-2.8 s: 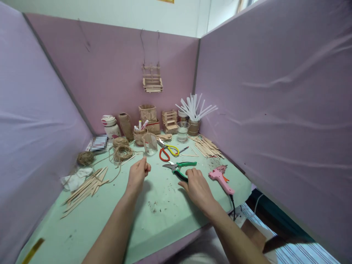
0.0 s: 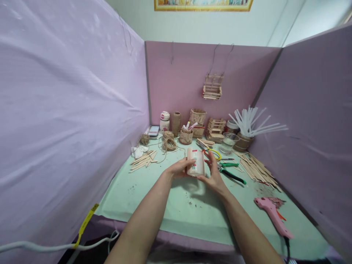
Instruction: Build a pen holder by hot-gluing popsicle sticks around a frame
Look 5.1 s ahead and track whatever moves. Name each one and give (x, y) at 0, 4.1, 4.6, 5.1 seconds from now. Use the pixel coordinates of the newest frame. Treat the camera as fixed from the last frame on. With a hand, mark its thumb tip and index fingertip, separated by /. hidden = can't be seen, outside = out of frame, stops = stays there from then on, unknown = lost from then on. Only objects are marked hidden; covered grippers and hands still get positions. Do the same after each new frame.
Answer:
wooden popsicle stick: hidden hidden (225, 169) (214, 177)
right hand: (199, 176)/(210, 152) (243, 155)/(245, 153) (222, 183)/(221, 184) (213, 188)/(211, 189)

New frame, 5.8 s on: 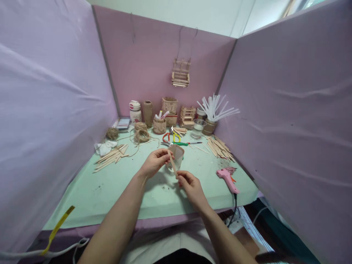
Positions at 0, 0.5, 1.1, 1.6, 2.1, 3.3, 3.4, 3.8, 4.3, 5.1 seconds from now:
pink hot glue gun: (227, 178) (227, 177) (227, 169) (213, 170) (203, 177) (204, 170) (206, 157) (194, 149) (204, 157) (183, 177)
wooden popsicle stick: (173, 164) (172, 161) (169, 160) (168, 160) (167, 161) (161, 160) (163, 161) (168, 168) (162, 163) (163, 167)
left hand: (171, 155)/(172, 154) (169, 153)/(169, 152) (165, 152)/(165, 153) (164, 152)/(164, 152) (164, 153)/(164, 153) (160, 152)/(161, 150) (161, 154)/(162, 152) (169, 161)/(170, 161) (161, 154)/(162, 150) (160, 157)/(160, 153)
right hand: (180, 176)/(177, 175) (224, 182)/(233, 179) (227, 174)/(226, 175) (214, 174)/(206, 174) (207, 178)/(195, 180) (208, 173)/(196, 171) (210, 161)/(198, 161) (200, 147)/(189, 149) (208, 159)/(196, 158) (185, 182)/(177, 182)

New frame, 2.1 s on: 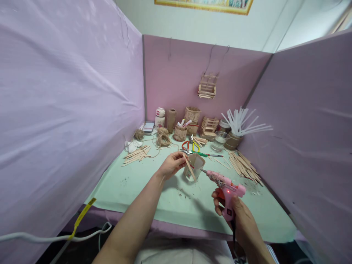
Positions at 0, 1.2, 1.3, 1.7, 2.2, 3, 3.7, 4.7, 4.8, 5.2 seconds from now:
pink hot glue gun: (227, 191) (228, 184) (232, 171) (218, 160) (229, 170) (205, 186) (205, 185) (207, 187) (208, 188) (216, 182)
wooden popsicle stick: (190, 166) (183, 165) (184, 166) (189, 174) (184, 167) (185, 172) (184, 172) (185, 171) (185, 170) (179, 163)
left hand: (188, 159)/(187, 159) (183, 157)/(184, 156) (184, 159)/(184, 157) (190, 167)/(191, 167) (184, 159)/(184, 156) (183, 161)/(183, 158) (184, 162)/(184, 159) (183, 161)/(183, 158) (183, 159)/(183, 157) (184, 155)/(182, 156)
right hand: (232, 193)/(216, 192) (232, 188)/(217, 184) (235, 176)/(221, 173) (224, 159)/(211, 159) (233, 173)/(219, 170) (207, 191)/(197, 190) (207, 191)/(197, 194) (209, 193)/(197, 192) (211, 192)/(198, 191) (220, 184)/(205, 183)

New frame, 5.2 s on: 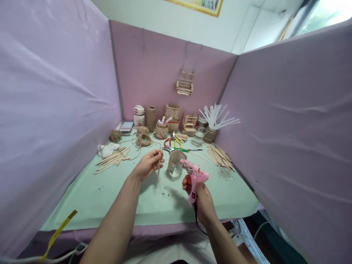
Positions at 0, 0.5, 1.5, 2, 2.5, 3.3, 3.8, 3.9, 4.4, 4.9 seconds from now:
pink hot glue gun: (195, 177) (188, 165) (183, 164) (180, 159) (179, 159) (181, 164) (182, 165) (182, 165) (184, 167) (186, 167)
long white glue stick: hidden hidden hidden (245, 131) (241, 147) (249, 150) (221, 157) (221, 158) (226, 156) (219, 164)
left hand: (163, 154)/(162, 155) (196, 180)/(194, 177) (190, 176)/(189, 173) (186, 169)/(184, 169) (186, 169)/(184, 168) (191, 175)/(188, 175) (192, 177)/(190, 179) (192, 177)/(189, 179) (192, 178)/(190, 180) (193, 180)/(190, 180)
right hand: (199, 179)/(186, 179) (190, 171)/(182, 163) (222, 115)/(221, 118) (256, 127)/(252, 131) (250, 141)/(246, 145) (219, 155)/(217, 155) (216, 155)/(214, 158) (216, 156)/(213, 159) (208, 158)/(206, 158) (201, 162)/(198, 160)

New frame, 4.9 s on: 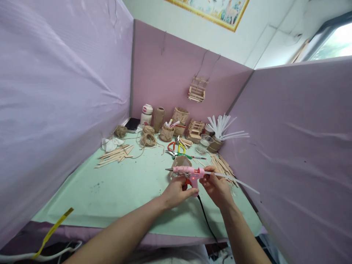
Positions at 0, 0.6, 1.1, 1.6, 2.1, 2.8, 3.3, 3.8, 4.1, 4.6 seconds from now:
pink hot glue gun: (191, 175) (195, 177) (206, 182) (197, 187) (195, 186) (192, 185) (191, 184) (192, 186) stops
long white glue stick: (229, 178) (232, 185) (251, 200) (246, 214) (244, 216) (244, 210) (243, 207) (245, 208) (245, 208) (248, 207)
left hand: (198, 190)/(195, 190) (199, 197)/(199, 191) (164, 160)/(168, 161) (164, 160)/(162, 161) (165, 163)/(162, 163) (166, 164)/(163, 163) (166, 164)/(163, 163) (162, 161)/(159, 161) stops
right hand: (211, 173)/(206, 170) (192, 179)/(186, 183) (200, 183)/(193, 187) (189, 189)/(184, 193) (187, 190)/(183, 196) (186, 188)/(185, 197) (186, 188)/(186, 198) (187, 189)/(186, 197) (187, 189)/(188, 199) (187, 191)/(188, 201)

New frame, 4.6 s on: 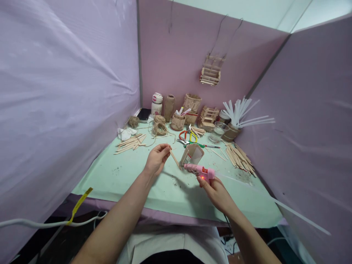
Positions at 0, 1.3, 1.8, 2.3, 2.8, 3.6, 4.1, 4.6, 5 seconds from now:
clear plastic cup frame with popsicle sticks: (191, 156) (191, 156) (194, 156) (193, 156) (187, 158) (187, 157) (183, 159) (180, 155) (179, 156)
pink hot glue gun: (203, 173) (219, 174) (221, 178) stops
wooden popsicle stick: (175, 160) (189, 154) (189, 155) (186, 157) (180, 160) (179, 160) hidden hidden hidden
long white glue stick: (266, 196) (269, 192) (254, 195) stops
left hand: (170, 147)/(168, 147) (186, 153)/(184, 151) (188, 151)/(186, 151) (187, 152)/(186, 152) (182, 151)/(181, 151) (182, 153)/(181, 151) (182, 154)/(181, 153) (182, 162)/(178, 146) (185, 169)/(183, 157)
right hand: (198, 176)/(199, 186) (219, 172)/(223, 182) (196, 166)/(205, 150) (188, 164)/(194, 154) (185, 165)/(190, 156) (184, 166)/(190, 157) (188, 154)/(188, 151) (182, 151)/(183, 156) (183, 151)/(184, 156)

